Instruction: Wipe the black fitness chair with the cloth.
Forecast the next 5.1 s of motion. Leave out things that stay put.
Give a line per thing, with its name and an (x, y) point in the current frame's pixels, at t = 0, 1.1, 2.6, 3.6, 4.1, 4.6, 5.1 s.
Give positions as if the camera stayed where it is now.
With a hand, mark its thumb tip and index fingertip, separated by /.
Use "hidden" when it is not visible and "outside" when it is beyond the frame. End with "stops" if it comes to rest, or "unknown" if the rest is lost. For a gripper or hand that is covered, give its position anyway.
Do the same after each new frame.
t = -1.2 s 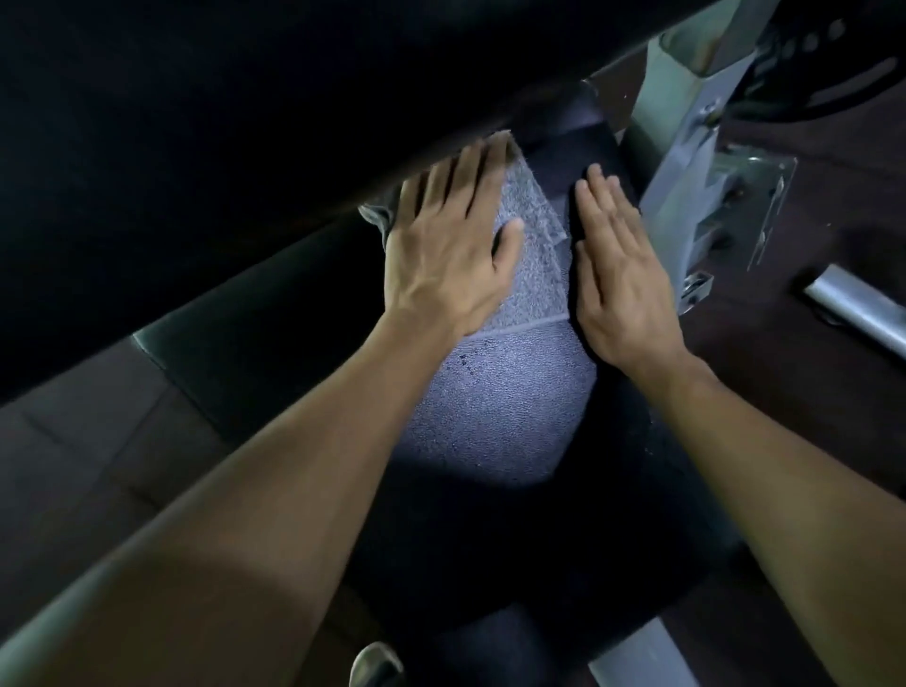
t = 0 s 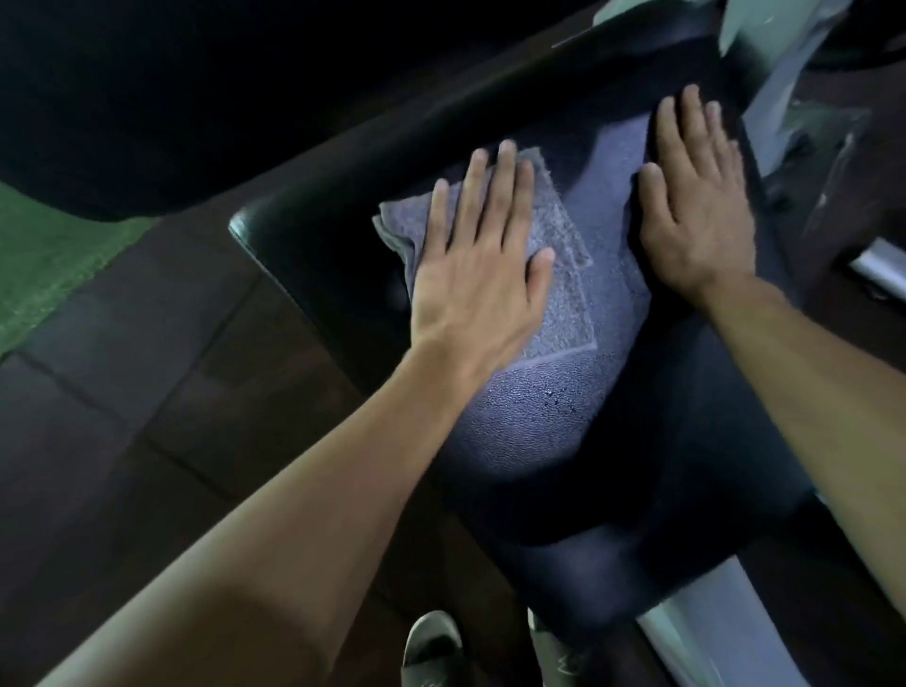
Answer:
gray cleaning cloth: (493, 262) (593, 175) (653, 522) (724, 462) (688, 453) (640, 489) (593, 458)
left hand: (544, 242)/(515, 157) (666, 208)/(671, 118) (608, 312)/(643, 241) (610, 313)/(639, 232) (610, 313)/(631, 220) (611, 310)/(630, 224) (588, 298)/(614, 234)
right hand: (653, 163)/(674, 96) (708, 224)/(719, 164) (671, 468)/(743, 478) (727, 396)/(801, 402) (679, 388)/(744, 372) (619, 425)/(686, 403) (556, 398)/(620, 365)

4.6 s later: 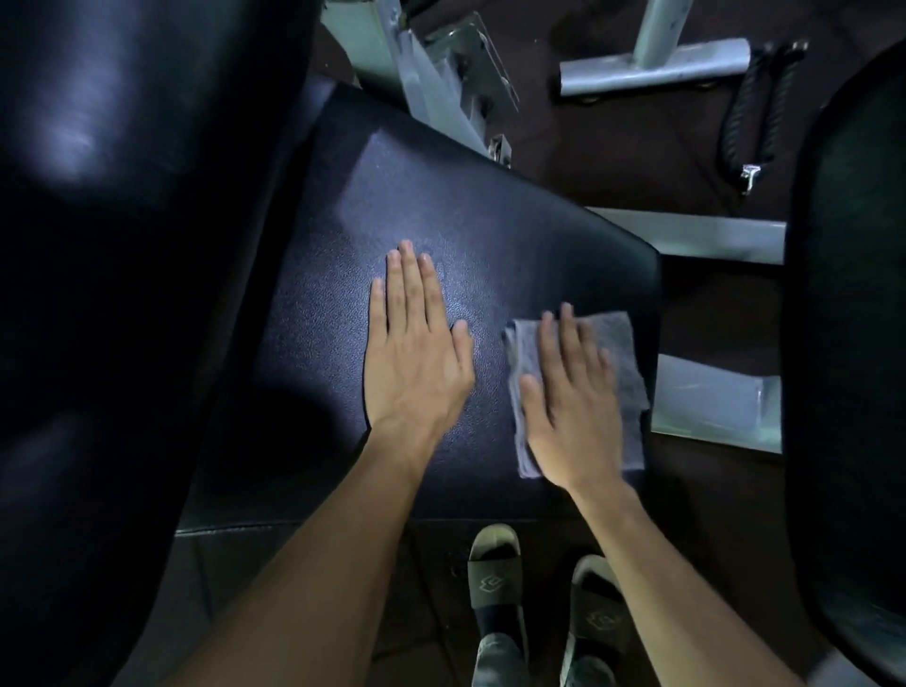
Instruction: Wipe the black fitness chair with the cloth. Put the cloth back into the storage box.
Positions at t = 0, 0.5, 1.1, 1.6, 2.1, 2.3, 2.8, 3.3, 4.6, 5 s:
gray cleaning cloth: (576, 395) (535, 410) (458, 368) (407, 405) hidden hidden hidden hidden hidden hidden
left hand: (455, 314)/(412, 253) (435, 326)/(409, 268) (349, 362)/(303, 307) (348, 436)/(309, 365) unknown
right hand: (530, 371)/(550, 318) (480, 400)/(494, 338) (400, 373)/(397, 310) (412, 381)/(405, 344) unknown

